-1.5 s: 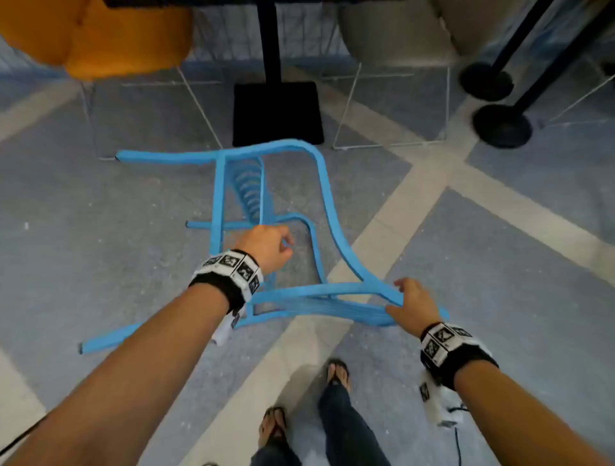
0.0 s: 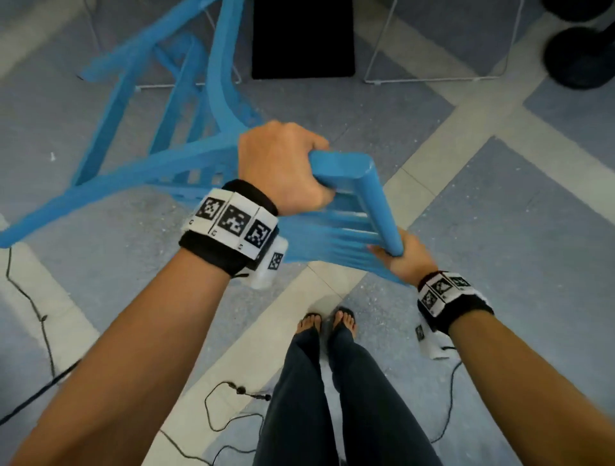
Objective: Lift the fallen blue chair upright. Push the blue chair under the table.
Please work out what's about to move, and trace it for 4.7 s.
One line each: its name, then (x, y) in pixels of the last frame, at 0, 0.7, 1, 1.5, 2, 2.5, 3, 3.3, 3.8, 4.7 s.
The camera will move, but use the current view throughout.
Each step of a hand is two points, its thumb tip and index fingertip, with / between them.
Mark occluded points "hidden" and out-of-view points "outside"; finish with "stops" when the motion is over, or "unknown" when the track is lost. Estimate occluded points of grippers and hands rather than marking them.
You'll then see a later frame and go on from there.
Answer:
blue slatted chair: (211, 163) (209, 268) (231, 261) (233, 269) (238, 289) (251, 211) (249, 41) outside outside outside
left hand: (333, 186)/(318, 178) (68, 270)/(21, 262) (120, 279)/(102, 283) (123, 298)/(104, 301) (141, 312)/(150, 320) (154, 231)/(162, 246) (158, 50)/(170, 90) outside/(170, 26) outside/(185, 10) outside/(159, 7)
right hand: (368, 248)/(374, 239) (383, 267)/(410, 250) (293, 309)/(322, 295) (267, 341)/(283, 335) (348, 324)/(379, 337) (363, 233)/(378, 254) (347, 58)/(361, 89) outside/(353, 20) outside outside

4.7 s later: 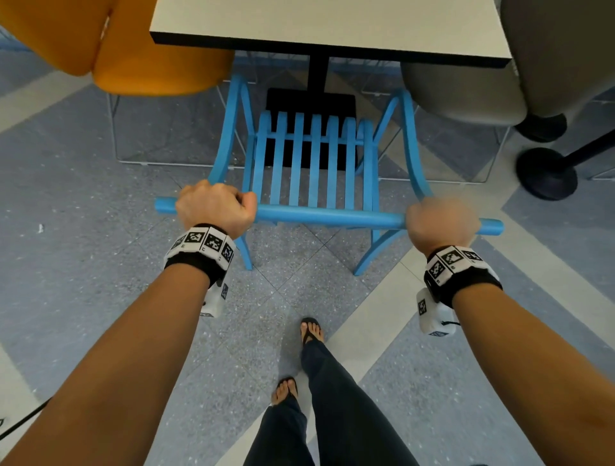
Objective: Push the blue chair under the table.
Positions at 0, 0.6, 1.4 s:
left hand: (244, 193)/(234, 216) (248, 193)/(239, 214) (256, 194)/(247, 216)
right hand: (420, 204)/(422, 224) (424, 210)/(427, 230) (432, 204)/(432, 226)

